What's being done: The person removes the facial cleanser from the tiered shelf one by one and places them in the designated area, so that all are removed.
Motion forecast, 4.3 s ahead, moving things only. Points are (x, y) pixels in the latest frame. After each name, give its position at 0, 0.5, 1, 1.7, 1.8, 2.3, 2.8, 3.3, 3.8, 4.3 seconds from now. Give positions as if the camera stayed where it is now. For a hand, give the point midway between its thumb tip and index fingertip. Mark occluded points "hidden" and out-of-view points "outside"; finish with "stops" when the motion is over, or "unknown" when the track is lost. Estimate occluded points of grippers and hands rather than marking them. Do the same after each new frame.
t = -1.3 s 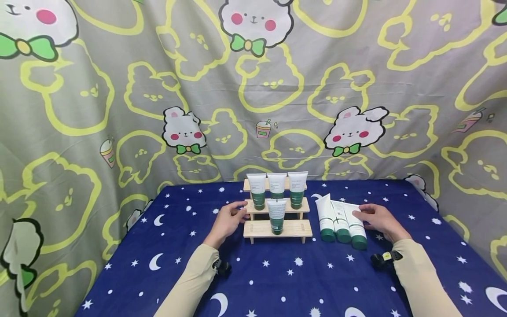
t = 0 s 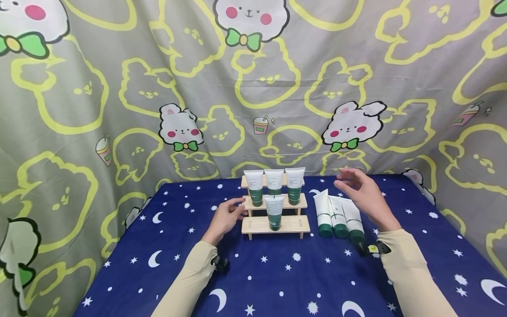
white and green cleanser tube: (295, 185) (295, 185) (295, 185) (295, 185) (295, 185) (294, 185) (299, 183) (322, 174) (348, 176) (366, 184)
right hand: (339, 177) (322, 171) (309, 170) (304, 178) (303, 180) (299, 184) (304, 182) (329, 173) (357, 174) (372, 181)

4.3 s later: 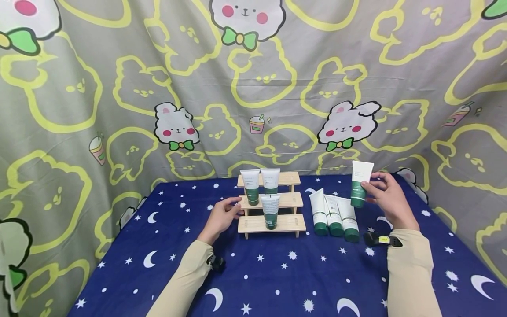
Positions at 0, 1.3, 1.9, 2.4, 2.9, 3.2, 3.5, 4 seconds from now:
white and green cleanser tube: (360, 183) (362, 211) (358, 212) (350, 213) stops
white tube with green cap: (319, 212) (319, 212) (317, 212) (307, 213) stops
white tube with green cap: (334, 215) (334, 215) (330, 215) (322, 214) stops
white tube with green cap: (349, 218) (349, 218) (345, 219) (337, 218) (335, 217) stops
right hand: (367, 180) (370, 208) (366, 208) (358, 208) (355, 207) (356, 209) (357, 207) (356, 192)

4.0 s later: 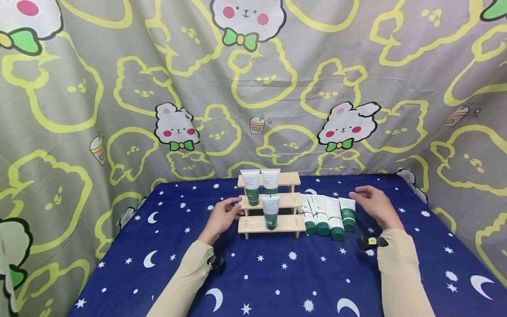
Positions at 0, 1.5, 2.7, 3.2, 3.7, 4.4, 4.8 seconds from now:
white and green cleanser tube: (271, 186) (271, 186) (271, 185) (274, 181) (282, 178) (308, 167) (324, 164)
right hand: (356, 192) (298, 177) (277, 186) (280, 186) (289, 180) (315, 167) (332, 164)

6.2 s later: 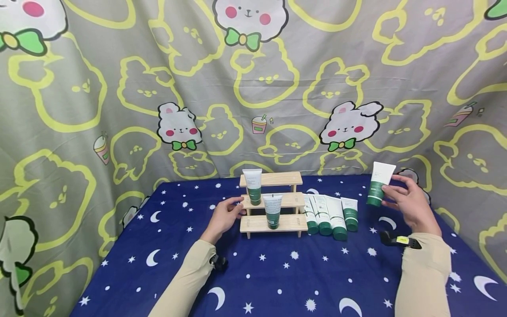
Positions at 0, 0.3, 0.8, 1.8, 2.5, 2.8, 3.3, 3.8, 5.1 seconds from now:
white and green cleanser tube: (379, 183) (378, 193) (370, 207) (365, 214) stops
right hand: (389, 182) (386, 191) (379, 204) (374, 212) (375, 202) (369, 191) (336, 176) (294, 176) (257, 175)

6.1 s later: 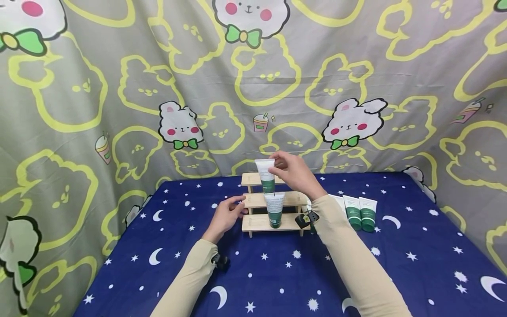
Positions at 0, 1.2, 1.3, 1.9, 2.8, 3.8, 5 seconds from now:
white and green cleanser tube: (267, 177) (311, 178) (314, 178) (331, 176) (379, 179) (389, 208) (384, 220)
right hand: (269, 165) (321, 163) (323, 164) (344, 161) (398, 165) (403, 196) (400, 207)

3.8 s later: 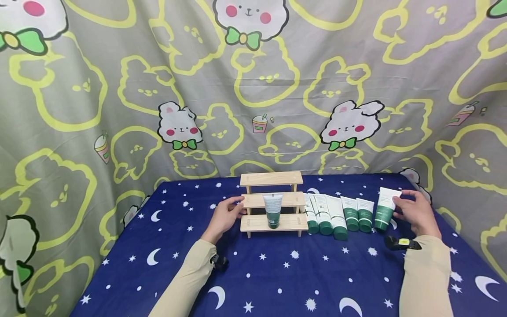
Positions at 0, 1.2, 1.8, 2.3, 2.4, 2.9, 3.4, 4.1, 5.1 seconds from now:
white and green cleanser tube: (386, 209) (381, 221) stops
right hand: (399, 197) (397, 208) (395, 185) (384, 172) (383, 170) (375, 165) (353, 167) (328, 170) (286, 192)

